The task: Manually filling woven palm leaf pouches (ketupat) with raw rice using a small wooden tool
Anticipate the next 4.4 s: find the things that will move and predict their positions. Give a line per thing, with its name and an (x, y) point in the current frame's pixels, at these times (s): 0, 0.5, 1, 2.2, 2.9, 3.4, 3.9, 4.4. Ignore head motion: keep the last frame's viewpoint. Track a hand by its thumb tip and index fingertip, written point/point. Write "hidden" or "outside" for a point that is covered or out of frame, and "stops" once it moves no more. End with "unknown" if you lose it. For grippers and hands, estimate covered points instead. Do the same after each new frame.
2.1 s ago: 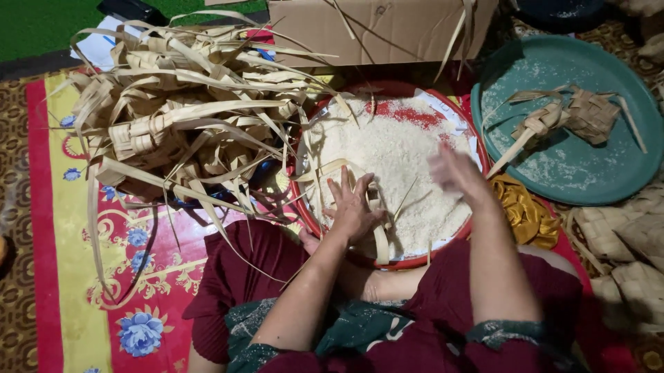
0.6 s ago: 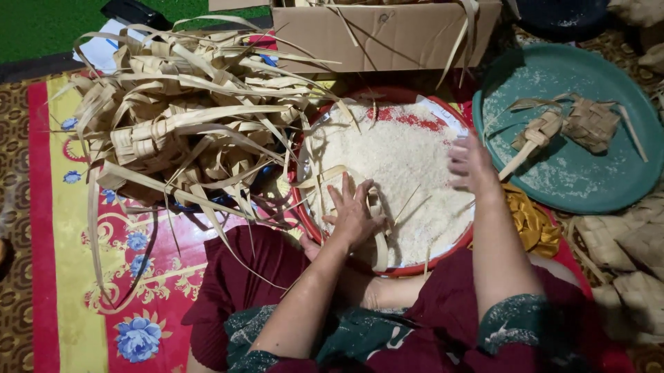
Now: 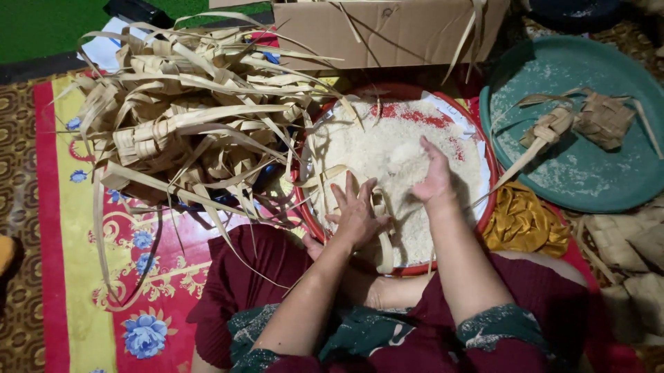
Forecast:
right hand: (441, 155)/(426, 157) (426, 130)/(411, 141) (476, 115)/(458, 125) (425, 123)/(414, 138) (415, 178)/(412, 180) (427, 137)/(412, 151) (420, 167)/(420, 177) (419, 163)/(410, 163)

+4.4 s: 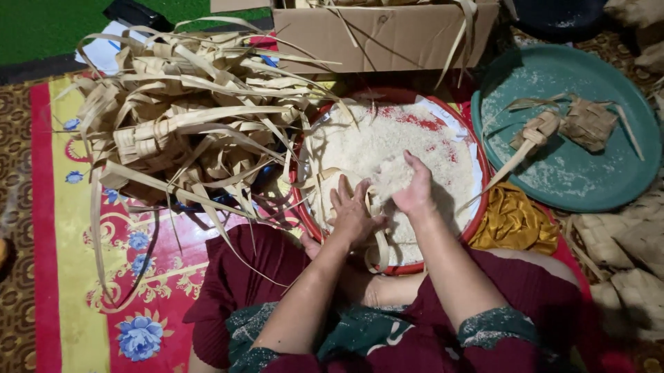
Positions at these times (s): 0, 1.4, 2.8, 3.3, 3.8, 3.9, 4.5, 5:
left hand: (388, 219)/(367, 182) (381, 208)/(365, 172) (398, 233)/(381, 184) (398, 212)/(380, 183) (402, 227)/(387, 181) (399, 228)/(386, 185) stops
right hand: (413, 160)/(404, 161) (407, 225)/(402, 229) (390, 256)/(393, 259) (392, 265)/(398, 265) (432, 172)/(435, 177) (414, 163)/(412, 170) (427, 139)/(417, 149) (423, 166)/(419, 178)

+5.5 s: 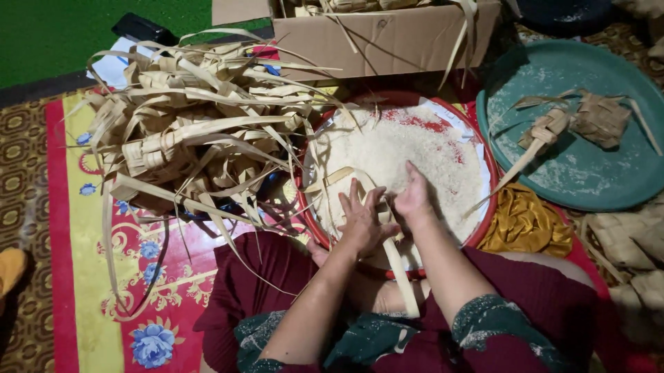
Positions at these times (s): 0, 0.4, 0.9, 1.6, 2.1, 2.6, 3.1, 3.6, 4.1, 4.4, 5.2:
left hand: (399, 226)/(383, 191) (399, 225)/(378, 189) (399, 224)/(380, 188) (395, 225)/(379, 190) (397, 223)/(378, 188) (398, 226)/(380, 189) (398, 227)/(380, 190) (396, 225)/(376, 188) (397, 225)/(379, 187) (394, 223)/(383, 190) (397, 221)/(361, 183)
right hand: (412, 160)/(401, 163) (423, 136)/(409, 149) (427, 139)/(406, 142) (409, 152)/(397, 155) (417, 144)/(409, 160) (417, 195)/(420, 192) (411, 149)/(408, 156) (414, 137)/(407, 158) (398, 186)/(403, 189) (410, 161)/(400, 168) (382, 176)/(387, 176)

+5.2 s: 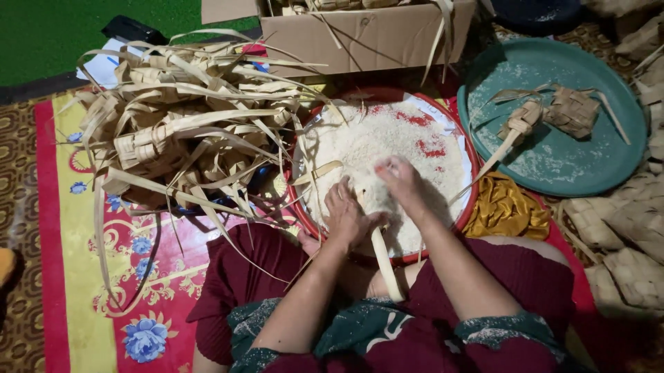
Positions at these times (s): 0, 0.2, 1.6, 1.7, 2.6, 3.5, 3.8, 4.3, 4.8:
woven palm leaf ketupat pouch: (362, 204) (367, 207) (362, 214) (360, 215) (357, 220) (378, 197) (378, 202) (390, 198) (378, 200)
left hand: (386, 213)/(350, 177) (384, 218)/(358, 189) (367, 185)/(358, 192) (360, 182)/(355, 199) (361, 184)/(330, 166) (372, 201)/(365, 192) (371, 191)/(361, 185) (418, 237)/(382, 164) (402, 231)/(388, 179)
right hand: (371, 169)/(376, 170) (381, 186)/(383, 186) (368, 223)/(365, 205) (369, 220)/(363, 205) (368, 220)/(367, 214) (387, 189)/(409, 162) (386, 185)/(396, 157) (400, 183)/(391, 170) (402, 180)/(390, 170)

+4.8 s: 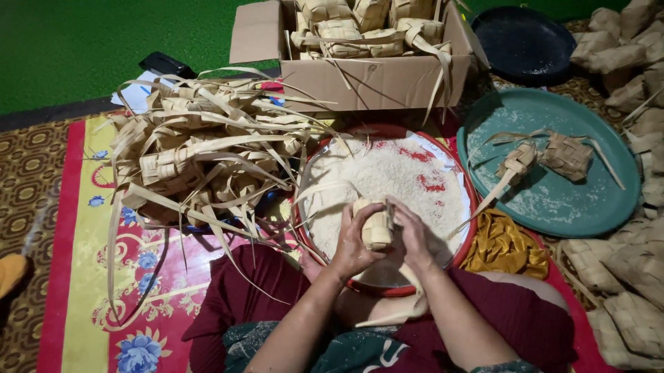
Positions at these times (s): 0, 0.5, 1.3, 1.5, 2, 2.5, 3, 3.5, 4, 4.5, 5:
woven palm leaf ketupat pouch: (375, 225) (373, 225) (376, 233) (376, 231) (372, 224) (369, 220) (385, 242) (389, 248) (385, 249) (380, 239) (370, 228)
left hand: (396, 255)/(384, 205) (390, 255)/(370, 198) (394, 246)/(384, 212) (393, 248)/(377, 208) (386, 250)/(374, 204) (389, 244)/(370, 203) (397, 258)/(393, 226) (399, 263)/(401, 229) (391, 265)/(396, 229) (390, 261)/(386, 217) (385, 254)/(381, 209)
right hand: (397, 207)/(387, 198) (362, 254)/(365, 212) (362, 253)/(372, 225) (362, 254)/(374, 212) (361, 248)/(370, 200) (363, 246)/(377, 193) (403, 201)/(383, 198) (392, 219)/(382, 210) (380, 216)/(379, 205) (387, 202)/(380, 198) (382, 218)/(375, 197)

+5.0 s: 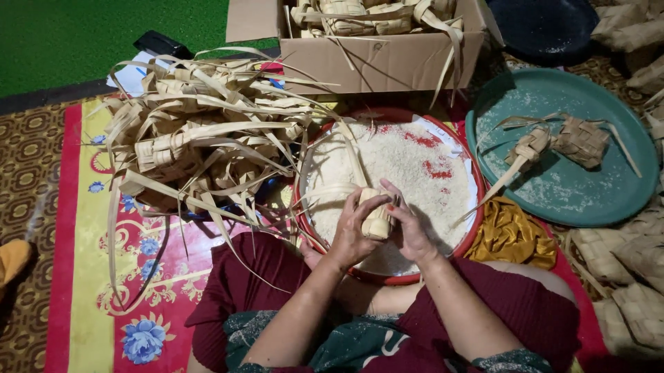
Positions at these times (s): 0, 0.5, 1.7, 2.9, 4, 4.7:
woven palm leaf ketupat pouch: (376, 216) (372, 208) (382, 205) (380, 213) (359, 225) (369, 222)
left hand: (391, 243)/(388, 197) (389, 231)/(378, 189) (374, 243)/(355, 182) (391, 230)/(375, 219) (359, 203)/(365, 202) (361, 196)/(367, 183)
right hand: (389, 206)/(382, 183) (390, 184)/(375, 173) (383, 201)/(401, 167) (395, 206)/(392, 191) (444, 315)/(417, 298) (370, 225)/(366, 197)

